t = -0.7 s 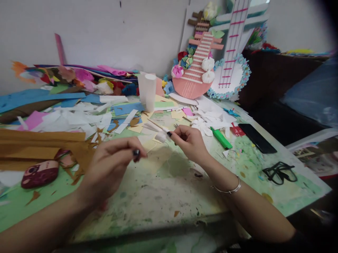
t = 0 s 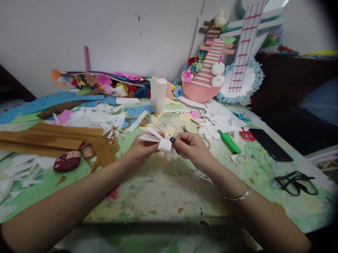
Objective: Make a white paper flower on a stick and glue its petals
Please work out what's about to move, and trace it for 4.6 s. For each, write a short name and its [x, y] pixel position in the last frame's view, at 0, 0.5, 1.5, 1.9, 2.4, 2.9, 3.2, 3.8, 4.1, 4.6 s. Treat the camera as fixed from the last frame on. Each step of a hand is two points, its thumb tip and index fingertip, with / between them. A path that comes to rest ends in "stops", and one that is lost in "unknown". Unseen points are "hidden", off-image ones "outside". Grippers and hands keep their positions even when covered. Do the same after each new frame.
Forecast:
white paper flower: [164, 145] [161, 146] [160, 147] [160, 145] [159, 145] [158, 145] [157, 145] [156, 134] [160, 139] [162, 151]
thin wooden stick: [169, 138] [166, 142] [165, 142] [165, 142] [164, 143] [164, 143] [163, 143] [184, 128] [191, 126] [186, 133]
left hand: [166, 145]/[166, 138] [166, 143]/[164, 142] [166, 143]/[163, 142] [165, 144]/[163, 140] [165, 143]/[162, 140] [165, 143]/[160, 138] [164, 143]/[161, 137] [158, 134]/[155, 130] [163, 139]/[160, 133] [167, 149]/[170, 141]
right hand: [170, 139]/[175, 149] [164, 143]/[172, 151] [169, 143]/[172, 150] [169, 145]/[170, 150] [168, 143]/[170, 149] [167, 144]/[171, 150] [167, 145]/[170, 150] [188, 135]/[183, 133] [184, 131]/[185, 131] [175, 136]/[174, 136]

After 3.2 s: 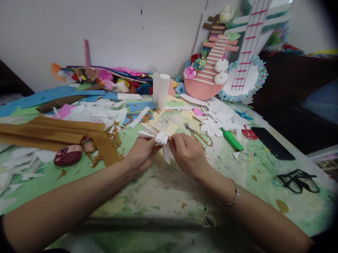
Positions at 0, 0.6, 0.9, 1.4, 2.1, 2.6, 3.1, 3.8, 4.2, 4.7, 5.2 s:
white paper flower: [161, 140] [160, 129] [164, 134] [166, 146] [167, 147] [173, 151] [170, 151] [169, 156] [165, 156] [167, 155] [169, 152]
thin wooden stick: [167, 138] [189, 123] [196, 121] [190, 128] [187, 132] [184, 133] [184, 134] [182, 135] [180, 137] [182, 136] [184, 134]
left hand: [169, 137]/[165, 132] [161, 129]/[158, 125] [167, 134]/[163, 128] [171, 144]/[174, 137] [163, 145]/[167, 139] [172, 147]/[170, 141] [170, 142]/[168, 140] [167, 145]/[164, 142] [165, 145]/[162, 142] [165, 145]/[164, 141] [171, 143]/[166, 142]
right hand: [171, 140]/[173, 146] [194, 129]/[188, 128] [189, 126]/[190, 126] [180, 131]/[178, 131] [179, 138]/[184, 138] [175, 139]/[179, 141] [172, 141]/[175, 138] [170, 143]/[174, 143] [168, 148]/[172, 143] [169, 145]/[174, 144] [170, 142]/[176, 141]

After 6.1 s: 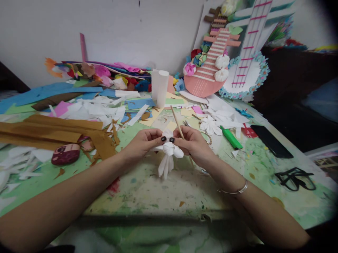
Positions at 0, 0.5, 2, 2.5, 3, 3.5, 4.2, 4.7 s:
white paper flower: [168, 150] [166, 153] [161, 155] [164, 155] [166, 152] [166, 151] [165, 146] [164, 144]
thin wooden stick: [182, 135] [173, 134] [168, 138] [169, 138] [169, 139] [169, 141] [170, 139] [170, 138]
left hand: [169, 139]/[165, 142] [170, 140]/[167, 140] [168, 136]/[165, 139] [168, 141]/[166, 140] [167, 139]/[166, 138] [167, 141]/[167, 140] [167, 139]/[163, 136] [166, 140]/[163, 135]
right hand: [170, 140]/[175, 138] [176, 137]/[169, 137] [173, 139]/[174, 138] [172, 138]/[174, 144] [171, 141]/[173, 145] [170, 141]/[171, 146] [170, 141]/[174, 143] [171, 141]/[173, 145]

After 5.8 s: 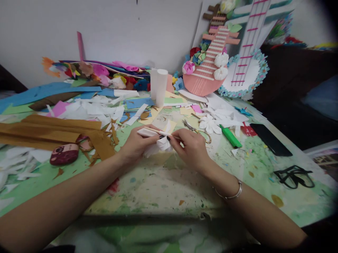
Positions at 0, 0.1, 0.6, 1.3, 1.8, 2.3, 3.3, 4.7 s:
left hand: [163, 136]/[160, 133] [164, 136]/[160, 134] [164, 137]/[158, 136] [161, 140]/[160, 137] [163, 138]/[159, 136] [163, 138]/[161, 134] [167, 143]/[166, 134] [169, 147]/[164, 139]

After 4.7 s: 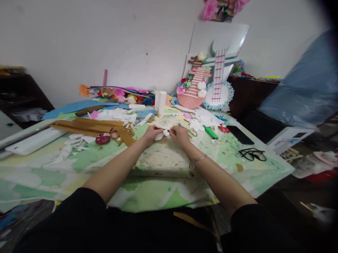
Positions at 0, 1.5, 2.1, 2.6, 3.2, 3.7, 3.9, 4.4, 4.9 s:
white paper flower: [165, 133] [164, 136] [164, 136] [166, 135] [170, 139] [170, 142] [170, 143] stops
thin wooden stick: [168, 131] [169, 132] [169, 132] [177, 125] [176, 126] [173, 127] [172, 130] [171, 129] [169, 130]
right hand: [170, 131]/[171, 135] [168, 132]/[169, 136] [169, 132]/[168, 135] [179, 126]/[175, 119] [173, 129]/[177, 132] [173, 128]/[173, 133] [175, 130]/[170, 129] stops

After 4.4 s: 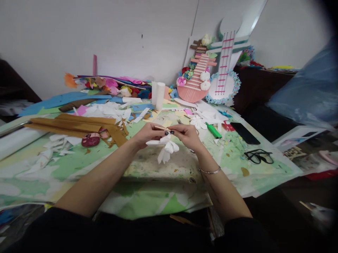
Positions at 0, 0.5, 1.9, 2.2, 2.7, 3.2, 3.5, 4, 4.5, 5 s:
white paper flower: [167, 146] [165, 147] [165, 144] [166, 143] [165, 141] [166, 139] stops

